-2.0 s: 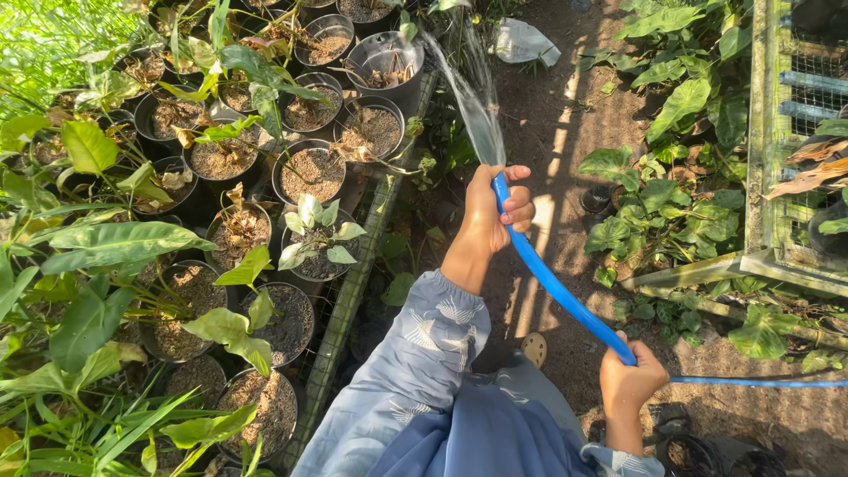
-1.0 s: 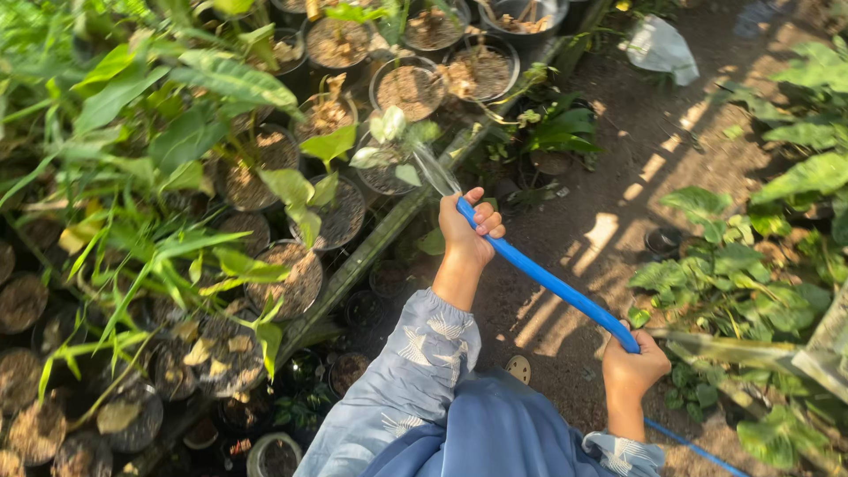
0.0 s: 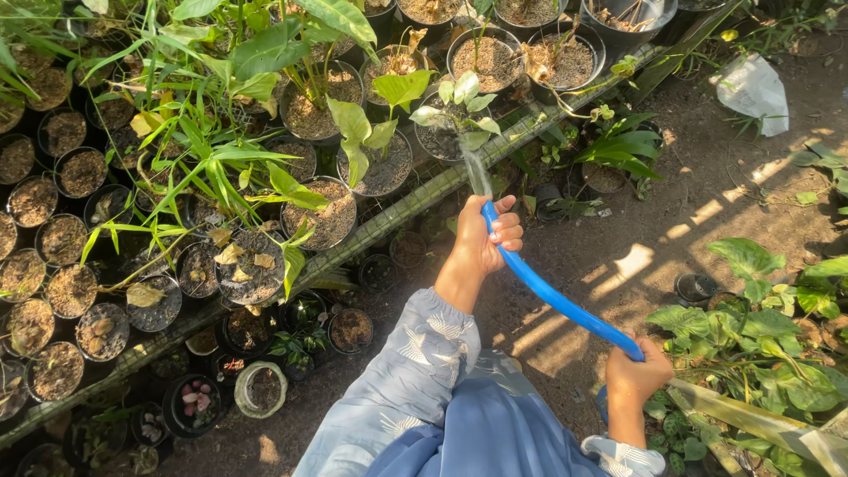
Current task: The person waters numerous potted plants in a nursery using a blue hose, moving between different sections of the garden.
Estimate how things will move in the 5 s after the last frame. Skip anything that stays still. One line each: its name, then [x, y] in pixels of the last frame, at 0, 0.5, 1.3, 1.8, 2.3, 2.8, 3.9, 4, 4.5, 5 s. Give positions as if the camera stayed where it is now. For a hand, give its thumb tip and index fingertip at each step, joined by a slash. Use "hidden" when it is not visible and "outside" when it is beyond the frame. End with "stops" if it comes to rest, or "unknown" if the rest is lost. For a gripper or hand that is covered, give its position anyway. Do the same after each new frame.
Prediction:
blue garden hose: [551, 295] [520, 291] [492, 288] [513, 284] [510, 267] [561, 266] [577, 297] [578, 294] [578, 293] [638, 278]
left hand: [491, 196]/[511, 199] [425, 222]/[444, 219] [396, 217]/[417, 214] [422, 217]/[444, 214] [437, 172]/[459, 171] [524, 143]/[546, 150] [655, 176]/[653, 199] [666, 179]/[663, 202] [673, 170]/[671, 205] [768, 136]/[782, 167]
right hand: [626, 329]/[624, 354] [599, 311]/[601, 332] [566, 295]/[568, 314] [593, 299]/[594, 318] [581, 297]/[582, 313] [610, 322]/[609, 335] [616, 333]/[613, 353] [614, 335]/[608, 355] [612, 341]/[608, 354] [598, 362]/[598, 371]

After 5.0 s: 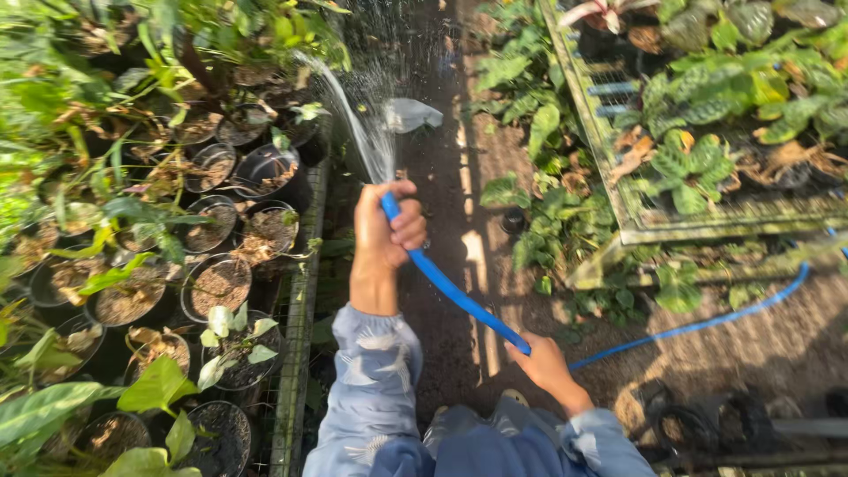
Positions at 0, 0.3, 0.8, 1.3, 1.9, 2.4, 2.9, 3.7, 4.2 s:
blue garden hose: [450, 290] [445, 316] [557, 411] [564, 435] [535, 401] [523, 395] [521, 383] [531, 374] [508, 370]
left hand: [385, 184]/[407, 191] [334, 205]/[353, 205] [407, 304]/[420, 307] [418, 323]/[429, 327] [388, 340]/[399, 338] [380, 332]/[391, 330] [380, 307]/[390, 305] [388, 341]/[398, 337] [362, 349]/[372, 345]
right hand: [511, 347]/[520, 350] [562, 373]/[573, 368] [721, 359]/[719, 371] [697, 361]/[688, 386] [656, 355]/[653, 376] [646, 354]/[641, 379] [647, 352]/[646, 378] [642, 344]/[643, 367] [620, 336]/[619, 355]

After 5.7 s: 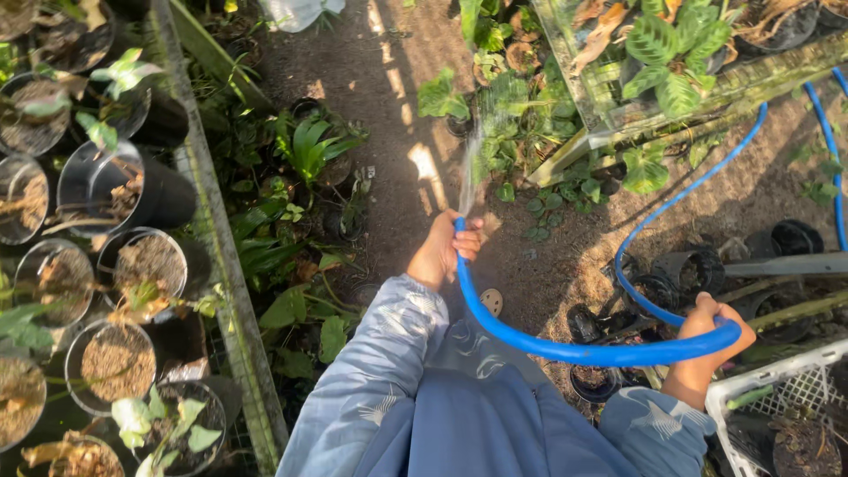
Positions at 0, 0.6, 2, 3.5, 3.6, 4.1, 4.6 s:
blue garden hose: [583, 354] [577, 321] [487, 278] [486, 264] [492, 282] [501, 304] [523, 355]
left hand: [464, 215]/[476, 222] [511, 178]/[522, 188] [456, 149]/[461, 155] [449, 127]/[458, 132] [465, 155]/[473, 160] [477, 191]/[483, 196] [555, 192]/[561, 203]
right hand: [704, 299]/[692, 317] [694, 274]/[680, 291] [600, 272]/[585, 282] [591, 279]/[573, 296] [598, 295]/[579, 310] [593, 346]/[582, 355] [635, 361]/[622, 366]

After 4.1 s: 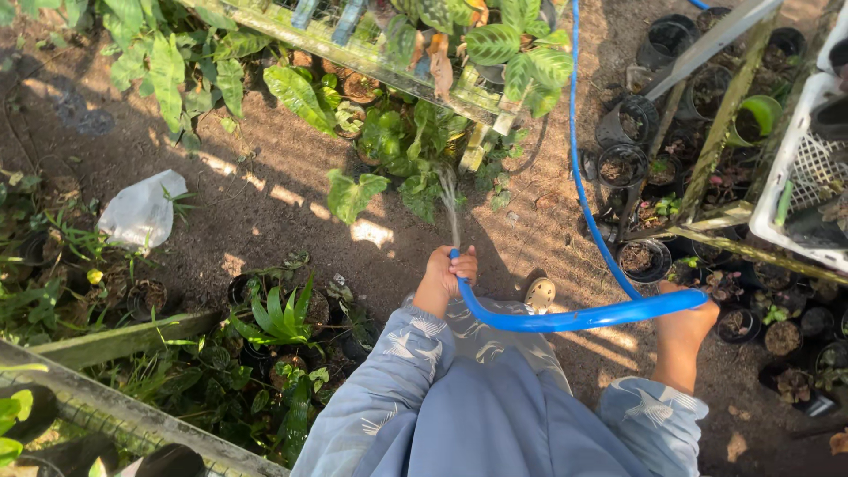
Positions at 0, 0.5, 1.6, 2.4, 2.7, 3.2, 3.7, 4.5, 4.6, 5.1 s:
blue garden hose: [570, 321] [634, 351] [743, 181] outside outside outside outside outside outside outside
left hand: [457, 248]/[468, 249] [528, 208]/[545, 215] outside outside outside outside outside outside outside outside
right hand: [664, 285]/[664, 300] [703, 267]/[696, 277] [777, 173]/[773, 178] outside outside outside outside outside outside outside

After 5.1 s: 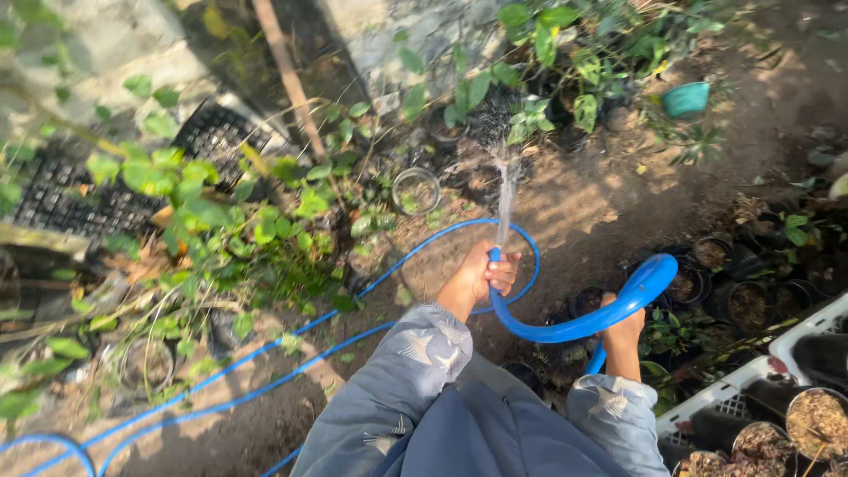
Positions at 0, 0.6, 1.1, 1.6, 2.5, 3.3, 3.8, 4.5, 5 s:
blue garden hose: [570, 330] [576, 265] [490, 159] [528, 184] [608, 230] [616, 229] [689, 157] [825, 128] outside
left hand: [501, 247]/[513, 257] [518, 169]/[530, 177] [439, 79]/[447, 80] [519, 66]/[524, 74] [574, 126]/[582, 131] [578, 122]/[586, 127] [667, 53]/[677, 59] outside outside
right hand: [609, 297]/[610, 307] [625, 279]/[615, 294] [521, 180]/[513, 192] [583, 161]/[576, 172] [653, 260]/[646, 271] [664, 264]/[658, 275] [714, 216]/[710, 223] [822, 127]/[821, 135] outside

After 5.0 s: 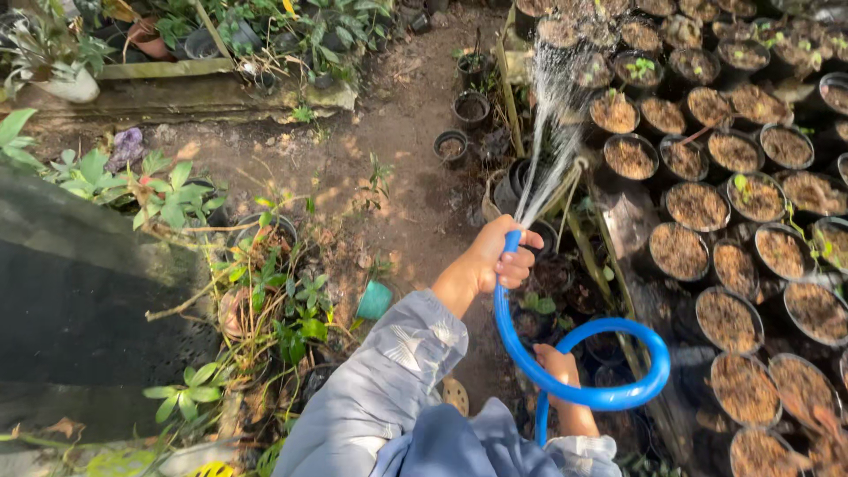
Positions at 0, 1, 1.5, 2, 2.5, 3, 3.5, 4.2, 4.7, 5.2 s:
blue garden hose: [590, 396] [536, 173] [446, 96] [348, 5] outside outside outside outside outside outside
left hand: [522, 229]/[536, 245] [508, 41]/[515, 55] [348, 26]/[360, 25] outside outside outside outside outside outside outside
right hand: [538, 345]/[543, 360] [504, 157]/[503, 168] [454, 106]/[456, 110] [399, 18]/[404, 21] outside outside outside outside outside outside

